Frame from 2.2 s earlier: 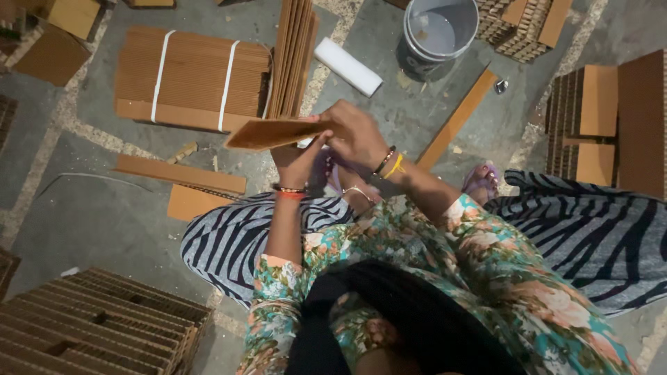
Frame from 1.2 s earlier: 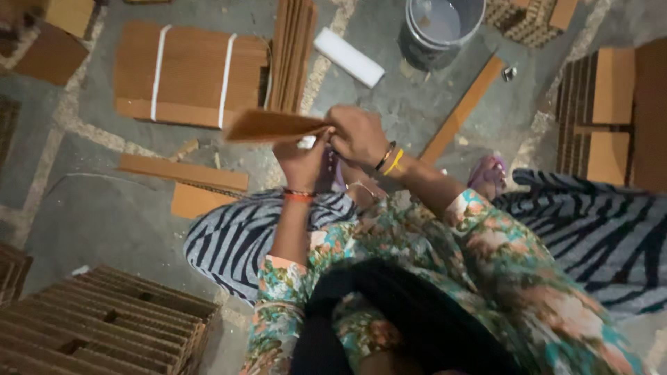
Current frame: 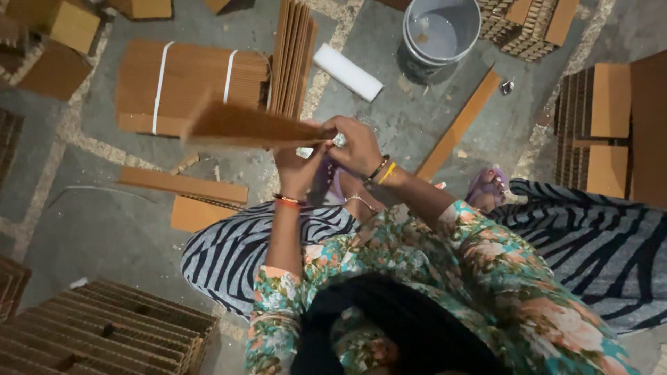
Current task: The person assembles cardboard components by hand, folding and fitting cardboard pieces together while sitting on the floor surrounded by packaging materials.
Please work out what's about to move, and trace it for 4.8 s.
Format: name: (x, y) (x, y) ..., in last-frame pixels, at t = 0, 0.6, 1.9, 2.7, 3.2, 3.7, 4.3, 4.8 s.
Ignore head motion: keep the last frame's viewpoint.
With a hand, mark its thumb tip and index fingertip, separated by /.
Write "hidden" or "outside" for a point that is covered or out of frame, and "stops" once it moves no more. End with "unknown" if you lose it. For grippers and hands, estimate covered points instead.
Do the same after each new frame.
folded cardboard angle strip: (261, 127) (250, 93) (548, 70) (547, 93) stops
folded cardboard angle strip: (459, 124) (459, 124) (459, 124) (467, 118) (461, 125) (463, 51) (336, 128) (342, 126)
left hand: (329, 141)/(316, 126) (330, 144)/(319, 127) (328, 127)/(321, 110) (341, 134)/(343, 127) (347, 144)/(352, 129) (341, 143)/(326, 134) (340, 143)/(296, 99) (342, 139)/(302, 95)
right hand: (326, 143)/(326, 127) (328, 149)/(322, 130) (511, 84)/(525, 87) (453, 120)/(469, 127) (447, 122)/(455, 127) (441, 91)/(450, 61) (363, 150)/(350, 116) (472, 93)/(490, 74)

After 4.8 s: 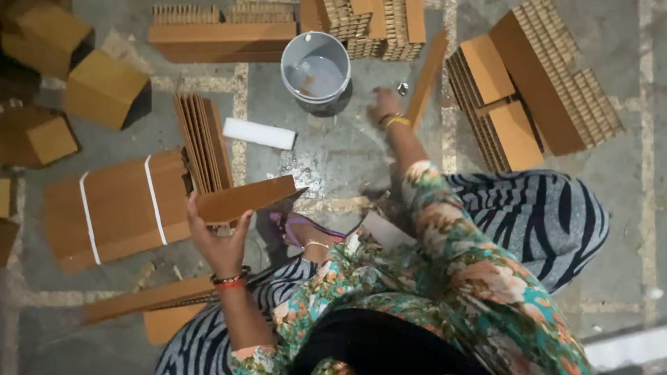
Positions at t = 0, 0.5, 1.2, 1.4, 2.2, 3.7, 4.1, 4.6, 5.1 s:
folded cardboard angle strip: (246, 199) (237, 209) (230, 221) (231, 227) (217, 220) (230, 204) (219, 213) (221, 218) (215, 216)
small shiny metal cup: (402, 90) (399, 91) (394, 94) (240, 99) outside stops
left hand: (251, 211)/(193, 191) (256, 216)/(199, 197) (248, 225)/(202, 203) (254, 227)/(206, 203) (239, 225)/(192, 203) (246, 215)/(220, 195) (247, 210)/(224, 193) (241, 205)/(237, 205) (218, 212)/(194, 200)
right hand: (366, 109)/(373, 89) (370, 121)/(366, 109) (386, 75)/(368, 72) (337, 73)/(300, 78) (247, 230)/(207, 195) (252, 215)/(224, 185) (250, 212)/(229, 192) (244, 209)/(240, 196) (252, 228)/(225, 191)

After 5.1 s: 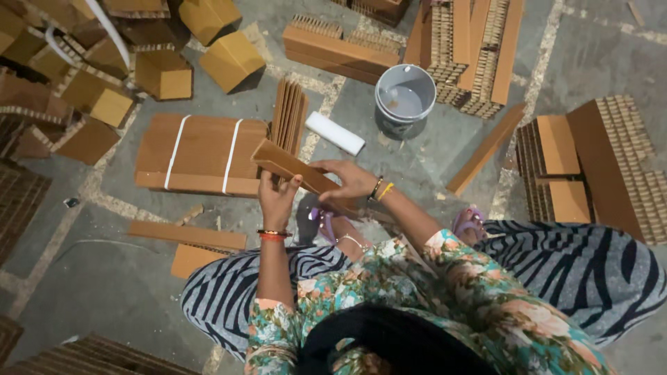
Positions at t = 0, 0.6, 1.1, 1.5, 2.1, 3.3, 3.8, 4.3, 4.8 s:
folded cardboard angle strip: (300, 175) (304, 180) (316, 202) (283, 170) (289, 170) (281, 168) (273, 177) (276, 214) (269, 165)
left hand: (298, 177)/(283, 161) (327, 195)/(313, 169) (320, 190)/(321, 181) (309, 181)/(292, 162) (317, 182)/(303, 169) (308, 187)/(287, 164) (321, 187)/(293, 154) (319, 187)/(313, 183) (317, 182)/(302, 176)
right hand: (320, 200)/(310, 162) (324, 196)/(314, 166) (330, 188)/(324, 180) (315, 202)/(302, 151) (316, 181)/(311, 167) (315, 190)/(307, 155) (313, 189)/(308, 154) (315, 188)/(310, 170) (314, 186)/(305, 162)

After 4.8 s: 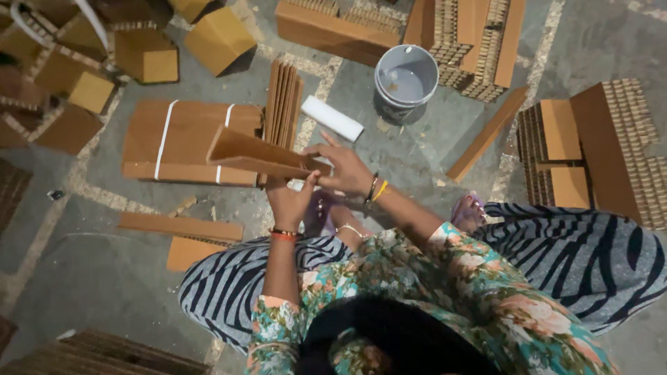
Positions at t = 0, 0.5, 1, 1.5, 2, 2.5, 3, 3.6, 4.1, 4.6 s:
folded cardboard angle strip: (266, 156) (256, 158) (256, 187) (219, 174) (196, 153) (181, 151) (177, 167) (225, 154) (305, 149) (319, 142)
long honeycomb cardboard block: (615, 151) (615, 151) (615, 151) (615, 151) (615, 151) (615, 151) (615, 151) (615, 151) (629, 150) (611, 134)
left hand: (317, 174)/(301, 167) (310, 184)/(295, 159) (313, 178)/(306, 165) (301, 177)/(283, 157) (303, 180)/(295, 163) (294, 175)/(283, 163) (299, 174)/(288, 165) (313, 171)/(297, 155) (324, 178)/(314, 163) (308, 174)/(294, 158)
right hand: (314, 178)/(305, 153) (317, 187)/(304, 150) (314, 180)/(314, 162) (305, 189)/(288, 155) (302, 182)/(302, 164) (294, 182)/(295, 164) (309, 184)/(310, 177) (548, 75)/(551, 69) (633, 173)/(656, 162) (608, 164)/(640, 141)

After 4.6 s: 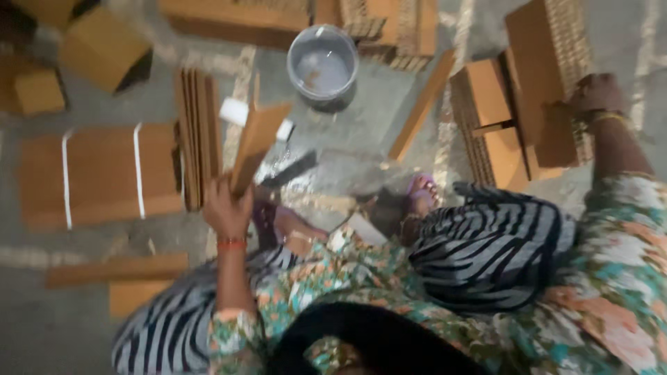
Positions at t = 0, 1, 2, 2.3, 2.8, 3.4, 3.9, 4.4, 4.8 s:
folded cardboard angle strip: (255, 144) (279, 130) (297, 161) (299, 161) (301, 162) (301, 163) (297, 165) (303, 164) (305, 158)
long honeycomb cardboard block: (549, 83) (285, 158) (284, 152) (288, 151) (293, 150) (297, 149) (293, 153) (301, 153) (305, 147)
left hand: (251, 182)/(231, 168) (222, 181)/(206, 158) (262, 171)/(266, 151) (275, 173)/(279, 151) (279, 181)/(282, 154) (289, 183)/(282, 157) (285, 185)/(272, 135) (295, 180)/(278, 140) (300, 176)/(281, 135)
right hand: (548, 111)/(574, 82) (321, 120)/(323, 116) (298, 172)/(285, 157) (296, 172)/(284, 157) (297, 174)/(285, 157) (298, 177)/(289, 160) (294, 183)/(289, 142) (303, 178)/(295, 139) (298, 177)/(295, 131)

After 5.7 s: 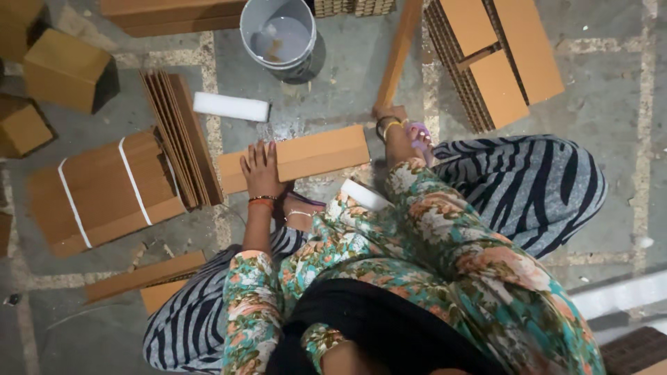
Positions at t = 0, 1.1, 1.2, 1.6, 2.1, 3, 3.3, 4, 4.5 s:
folded cardboard angle strip: (399, 54) (325, 65) (323, 68) (253, 116) (270, 160) (287, 164) (288, 159) (281, 139) (278, 136)
folded cardboard angle strip: (296, 168) (295, 171) (296, 172) (295, 172) (294, 181) (299, 184) (300, 178) (294, 159) (292, 157)
long honeycomb cardboard block: (294, 157) (293, 160) (293, 161) (291, 161) (289, 166) (296, 173) (297, 168) (289, 149) (286, 146)
left hand: (288, 177)/(271, 142) (286, 175)/(272, 142) (285, 176)/(273, 143) (241, 161)/(232, 156) (211, 169)/(206, 163) (284, 202)/(278, 156) (283, 194)/(277, 151) (197, 163)/(197, 152) (203, 158)/(204, 145)
right hand: (377, 104)/(386, 105) (316, 66)/(319, 26) (315, 69)/(314, 33) (302, 126)/(305, 94) (310, 164)/(304, 138) (311, 186)/(305, 148) (313, 176)/(307, 143) (348, 101)/(347, 88) (352, 98)/(342, 89)

